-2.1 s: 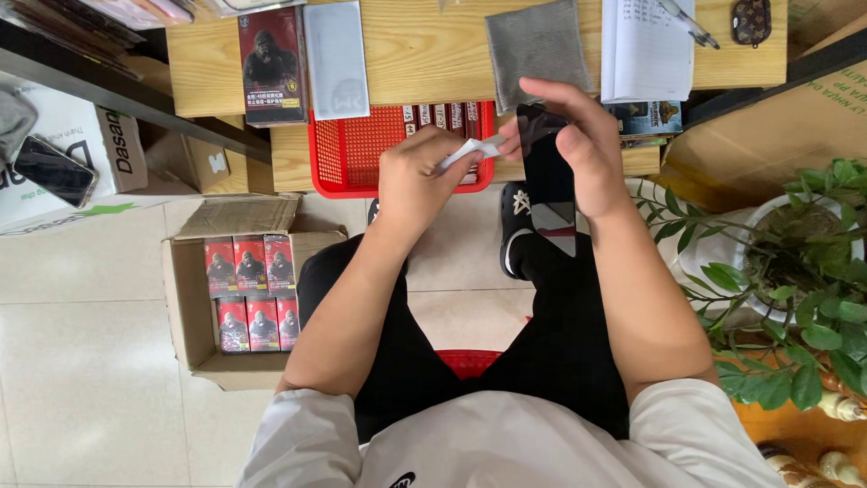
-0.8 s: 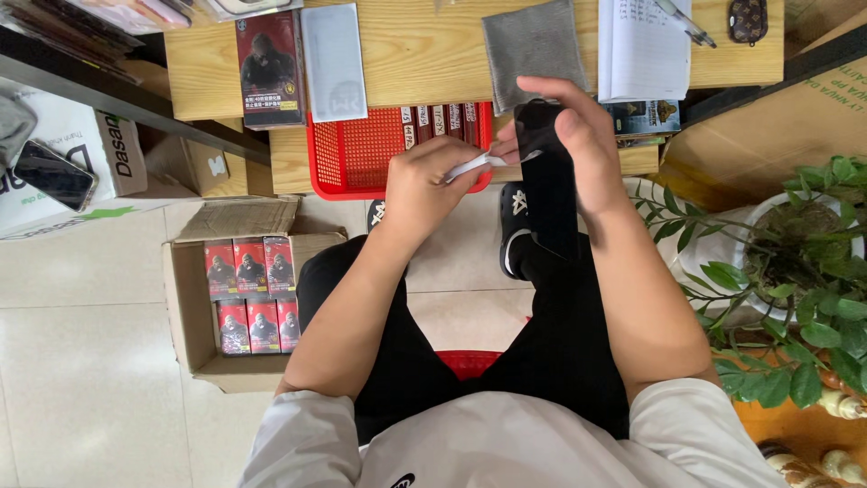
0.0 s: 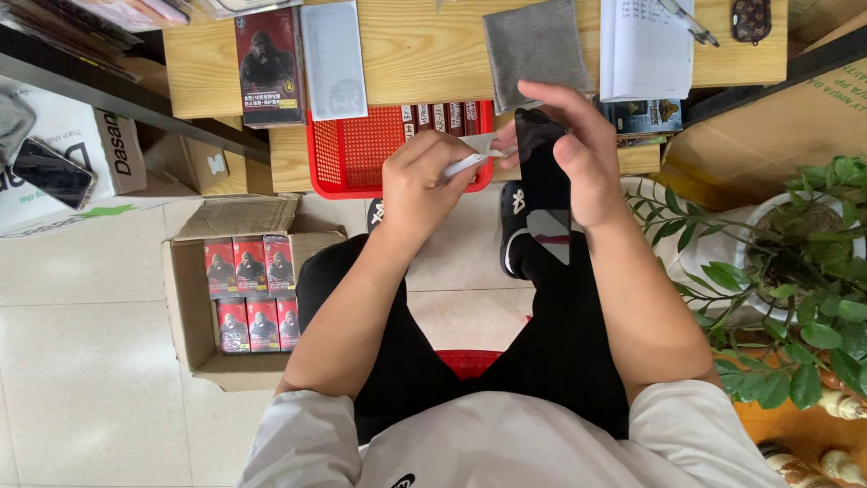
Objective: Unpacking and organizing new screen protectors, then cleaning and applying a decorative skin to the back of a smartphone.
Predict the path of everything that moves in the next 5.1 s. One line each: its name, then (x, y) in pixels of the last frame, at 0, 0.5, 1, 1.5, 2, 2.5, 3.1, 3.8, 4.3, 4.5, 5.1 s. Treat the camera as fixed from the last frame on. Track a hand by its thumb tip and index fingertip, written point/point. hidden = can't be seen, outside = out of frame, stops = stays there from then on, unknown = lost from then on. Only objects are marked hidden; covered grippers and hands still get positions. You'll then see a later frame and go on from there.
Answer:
black glass screen protector: (545, 182) (548, 183) (554, 187) (548, 188) (555, 183) (557, 177) (607, 134) (594, 138) (594, 139) (596, 138) (568, 129)
white paper sleeve: (469, 161) (473, 163) (471, 162) (472, 168) (479, 166) (474, 186) (469, 219) (475, 242) (476, 250) (477, 251) (511, 251)
left hand: (485, 158)/(469, 158) (482, 159)/(481, 156) (469, 157)/(474, 158) (478, 162)/(478, 161) (487, 172)/(481, 163) (473, 168)/(480, 156) (499, 186)/(499, 189) (514, 215)/(516, 210) (516, 223)/(522, 216) (517, 226)/(521, 221) (528, 216)/(538, 203)
right hand: (557, 141)/(518, 91) (571, 142)/(522, 92) (584, 149)/(530, 96) (571, 158)/(525, 100) (590, 149)/(541, 87) (597, 110)/(533, 90) (709, 73)/(619, 32) (687, 68)/(585, 42) (686, 69)/(585, 42) (690, 69)/(585, 40) (662, 69)/(581, 25)

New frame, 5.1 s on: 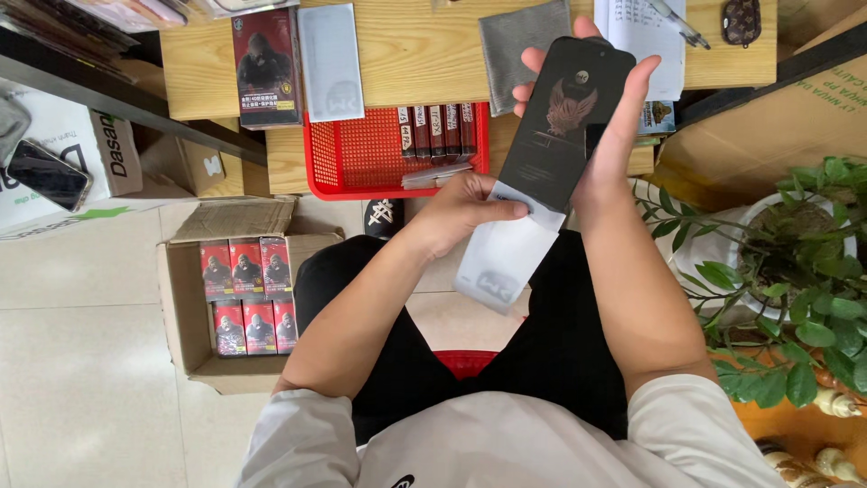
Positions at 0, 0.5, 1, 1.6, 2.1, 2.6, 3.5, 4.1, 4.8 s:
black glass screen protector: (564, 127) (495, 142) hidden hidden hidden hidden hidden hidden hidden
white paper sleeve: (508, 248) (473, 219) (432, 215) (439, 207) (437, 120) (440, 135) (444, 124) (430, 115) (452, 130)
left hand: (525, 213)/(534, 201) (496, 166)/(494, 158) (479, 151)/(476, 144) (481, 166)/(471, 135) (406, 105)/(381, 100) (465, 130)/(401, 93) (422, 112)/(420, 100) (405, 106)/(374, 60) (466, 132)/(420, 109)
right hand: (655, 67)/(575, 25) (527, 116)/(486, 109) (482, 161)/(474, 141) (484, 154)/(477, 131) (498, 123)/(503, 104) (475, 125)/(530, 107) (516, 108)/(519, 89) (475, 139)/(514, 58) (478, 128)/(548, 88)

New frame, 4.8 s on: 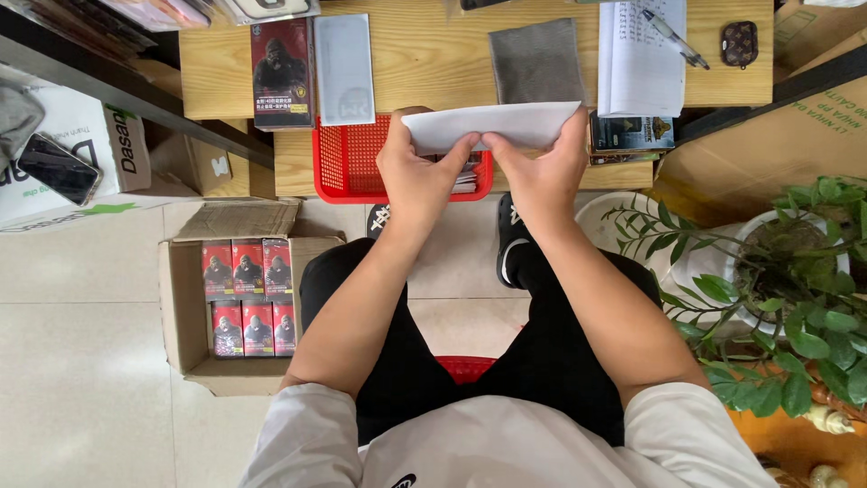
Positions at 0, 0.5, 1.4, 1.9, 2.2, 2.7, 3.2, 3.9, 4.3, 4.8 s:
white paper sleeve: hidden hidden (471, 91) (422, 61) (405, 62) (442, 61) stops
white paper sleeve: (344, 69) (344, 69) (344, 69) (344, 69) (344, 69) (344, 69) (342, 75) (461, 100) (435, 144) (439, 143)
left hand: (474, 140)/(431, 117) (449, 123)/(429, 110) (400, 106)/(385, 82) (393, 111)/(392, 100) (382, 107)/(382, 97) (347, 114)/(347, 126) (351, 118)/(346, 128) (452, 159)/(444, 152) (396, 96)/(437, 92) (390, 89)/(482, 109)
right hand: (486, 137)/(554, 101) (504, 118)/(524, 107) (509, 112)/(510, 87) (457, 113)/(455, 82) (457, 121)/(452, 96) (462, 123)/(464, 110) (463, 122)/(465, 112) (439, 135)/(441, 135) (435, 193)/(433, 207) (432, 194)/(436, 198)

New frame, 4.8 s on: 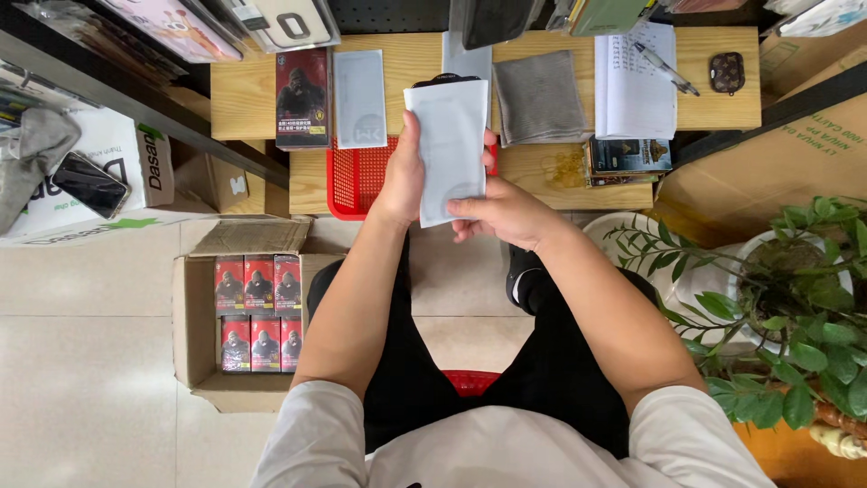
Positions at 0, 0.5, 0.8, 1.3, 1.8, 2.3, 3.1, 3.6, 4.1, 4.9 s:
white paper sleeve: (450, 152) (443, 150) (445, 164) (523, 270) (526, 282) (506, 297) (469, 228) (434, 202) (424, 199) (451, 216)
black glass screen protector: (446, 80) (437, 71) (441, 77) (543, 184) (604, 154) (533, 213) (480, 221) (443, 187) (434, 183) (464, 206)
left hand: (407, 104)/(489, 123) (395, 121)/(484, 139) (412, 121)/(489, 138) (496, 216)/(558, 234) (504, 252)/(563, 263) (486, 220)/(559, 234) (452, 183)/(503, 187) (402, 151)/(470, 148) (383, 143)/(466, 140) (424, 166)/(485, 167)
right hand: (442, 203)/(445, 207) (449, 203)/(445, 195) (477, 195)/(469, 190) (593, 189)/(525, 148) (690, 119)/(650, 74) (601, 152)/(554, 126) (510, 216)/(499, 149) (444, 280)/(419, 227) (437, 316)/(408, 262) (465, 274)/(443, 211)

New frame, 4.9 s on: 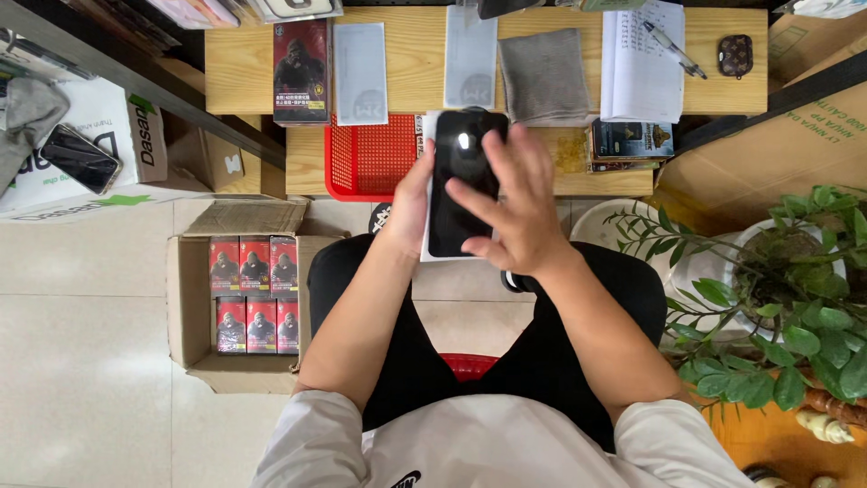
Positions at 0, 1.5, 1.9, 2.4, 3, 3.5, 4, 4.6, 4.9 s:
white paper sleeve: (454, 190) (462, 196) (450, 188) (425, 174) (411, 163) (419, 169) (413, 164) (415, 173) (433, 183)
black glass screen protector: (466, 183) (470, 191) (461, 186) (428, 164) (413, 151) (427, 156) (416, 154) (434, 159) (450, 170)
left hand: (426, 141)/(488, 144) (436, 154)/(494, 153) (432, 144)/(483, 149) (389, 126)/(462, 129) (361, 117)/(422, 94) (372, 119)/(426, 93) (357, 122)/(383, 81) (392, 125)/(414, 96) (427, 134)/(429, 89)
right hand: (466, 252)/(445, 187) (514, 183)/(516, 115) (504, 217)/(490, 142) (482, 268)/(456, 204) (492, 258)/(467, 206) (454, 287)/(423, 232) (507, 250)/(480, 196) (461, 282)/(431, 240) (469, 262)/(435, 222)

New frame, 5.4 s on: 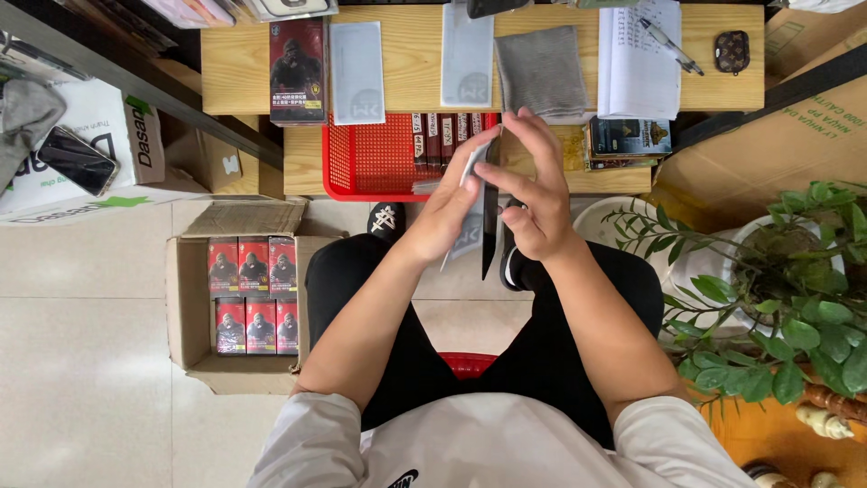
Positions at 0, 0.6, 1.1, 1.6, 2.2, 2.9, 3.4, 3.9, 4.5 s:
white paper sleeve: (467, 203) (478, 169) (445, 159) (457, 160) (457, 162) (457, 161) (462, 160) (461, 192) (452, 198)
black glass screen protector: (490, 203) (492, 191) (544, 194) (531, 192) (526, 188) (527, 189) (505, 182) (480, 182) (449, 187)
left hand: (472, 175)/(496, 126) (502, 210)/(477, 119) (462, 170)/(432, 108) (483, 176)/(457, 115) (480, 169)/(458, 117) (477, 171)/(457, 118) (488, 171)/(461, 115) (453, 162)/(492, 145) (414, 147)/(480, 152)
right hand: (508, 218)/(475, 165) (495, 217)/(506, 121) (607, 155)/(518, 122) (593, 144)/(512, 116) (584, 138)/(514, 108) (590, 145)/(517, 111) (547, 140)/(530, 104) (543, 154)/(538, 105) (555, 158)/(524, 126)

